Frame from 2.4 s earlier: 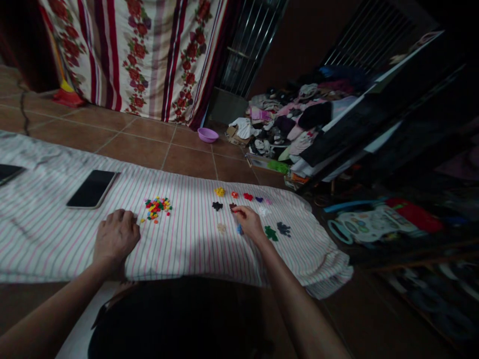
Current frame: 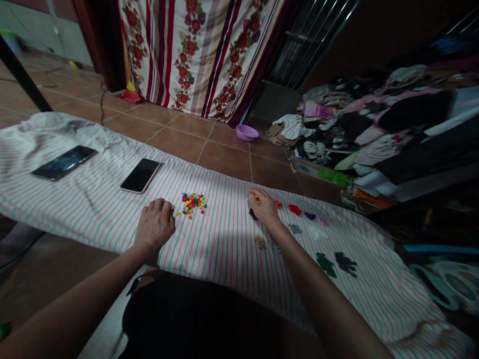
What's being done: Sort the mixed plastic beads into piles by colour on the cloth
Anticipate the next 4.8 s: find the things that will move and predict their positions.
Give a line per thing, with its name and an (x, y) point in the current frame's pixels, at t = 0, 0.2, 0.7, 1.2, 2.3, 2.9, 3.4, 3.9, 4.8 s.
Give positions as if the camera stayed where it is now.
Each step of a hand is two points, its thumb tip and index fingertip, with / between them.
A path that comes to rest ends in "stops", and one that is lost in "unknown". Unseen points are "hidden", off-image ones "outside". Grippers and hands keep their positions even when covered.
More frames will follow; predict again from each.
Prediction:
pile of mixed-colour beads: (193, 203) (193, 203) (183, 211) (193, 222) (204, 230) (210, 227) hidden hidden (211, 217)
right hand: (252, 197)/(245, 192) (212, 196)/(209, 189) (171, 217)/(173, 205) (186, 229)/(186, 214) (200, 217)/(197, 217) (213, 220)/(205, 219) (199, 231)/(195, 218) (192, 215)/(194, 202) (203, 219)/(205, 207)

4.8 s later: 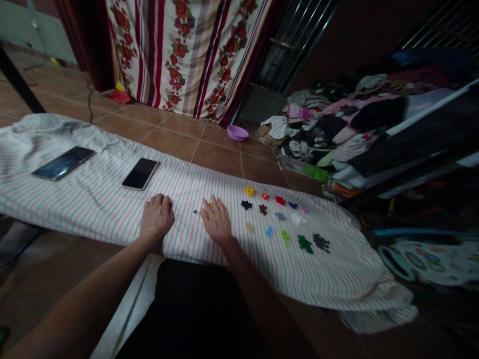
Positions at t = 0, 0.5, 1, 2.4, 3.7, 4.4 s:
right hand: (200, 211)/(201, 201) (197, 213)/(197, 202) (198, 221)/(200, 206) (200, 227)/(200, 211) (202, 223)/(201, 209) (210, 239)/(210, 221)

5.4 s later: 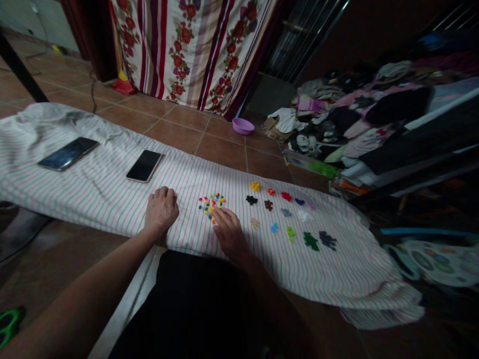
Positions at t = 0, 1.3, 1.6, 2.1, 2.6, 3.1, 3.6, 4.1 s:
dark green bead: hidden hidden (221, 206) (291, 223) (312, 234) (312, 233) hidden hidden
right hand: (215, 227)/(210, 213) (202, 207)/(199, 205) (220, 210)/(215, 208) (292, 226)/(288, 222) (316, 237)/(310, 232) (320, 241)/(311, 234) (311, 232)/(304, 222) (233, 217)/(223, 213)

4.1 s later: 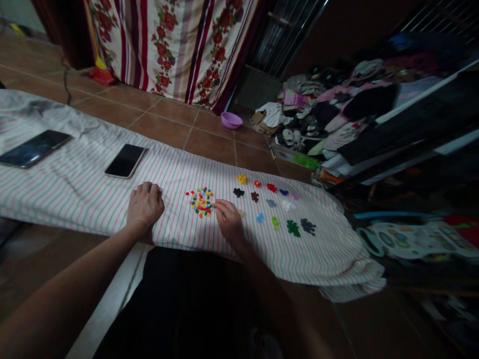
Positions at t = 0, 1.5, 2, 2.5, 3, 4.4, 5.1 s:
dark green bead: hidden (210, 207) (215, 205) (243, 209) (301, 237) hidden hidden
right hand: (220, 210)/(211, 206) (212, 207)/(211, 206) (217, 207)/(212, 204) (243, 212)/(243, 207) (303, 240)/(303, 237) (219, 218)/(212, 215) (206, 211)/(205, 208)

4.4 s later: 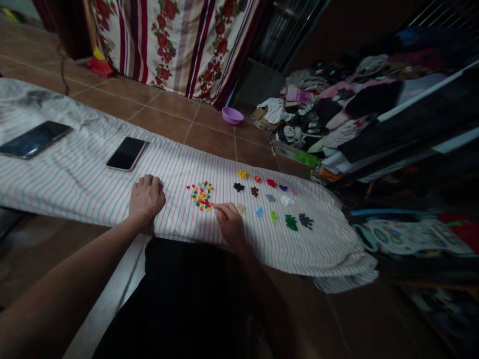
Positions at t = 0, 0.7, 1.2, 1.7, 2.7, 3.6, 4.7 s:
red bead: hidden (204, 201) (205, 202) (213, 202) (271, 185) (276, 183) hidden
right hand: (219, 211)/(212, 209) (207, 204)/(205, 201) (209, 204)/(206, 203) (216, 204)/(215, 203) (272, 187)/(271, 187) (278, 184)/(275, 183) (214, 197)/(209, 194)

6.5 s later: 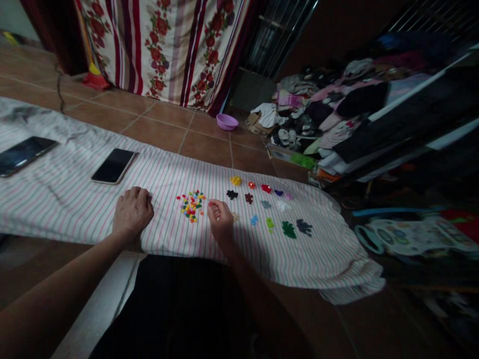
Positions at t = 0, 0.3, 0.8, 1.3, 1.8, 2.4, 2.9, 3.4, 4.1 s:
red bead: (210, 203) (228, 195) (270, 187) (268, 188) (268, 190) hidden hidden hidden hidden
right hand: (211, 208)/(208, 203) (230, 198)/(228, 194) (274, 190)/(270, 187) (271, 192)/(267, 189) (272, 192)/(267, 190) (270, 196)/(264, 194) (266, 190)/(260, 188) (217, 194)/(210, 194) (207, 200)/(203, 199)

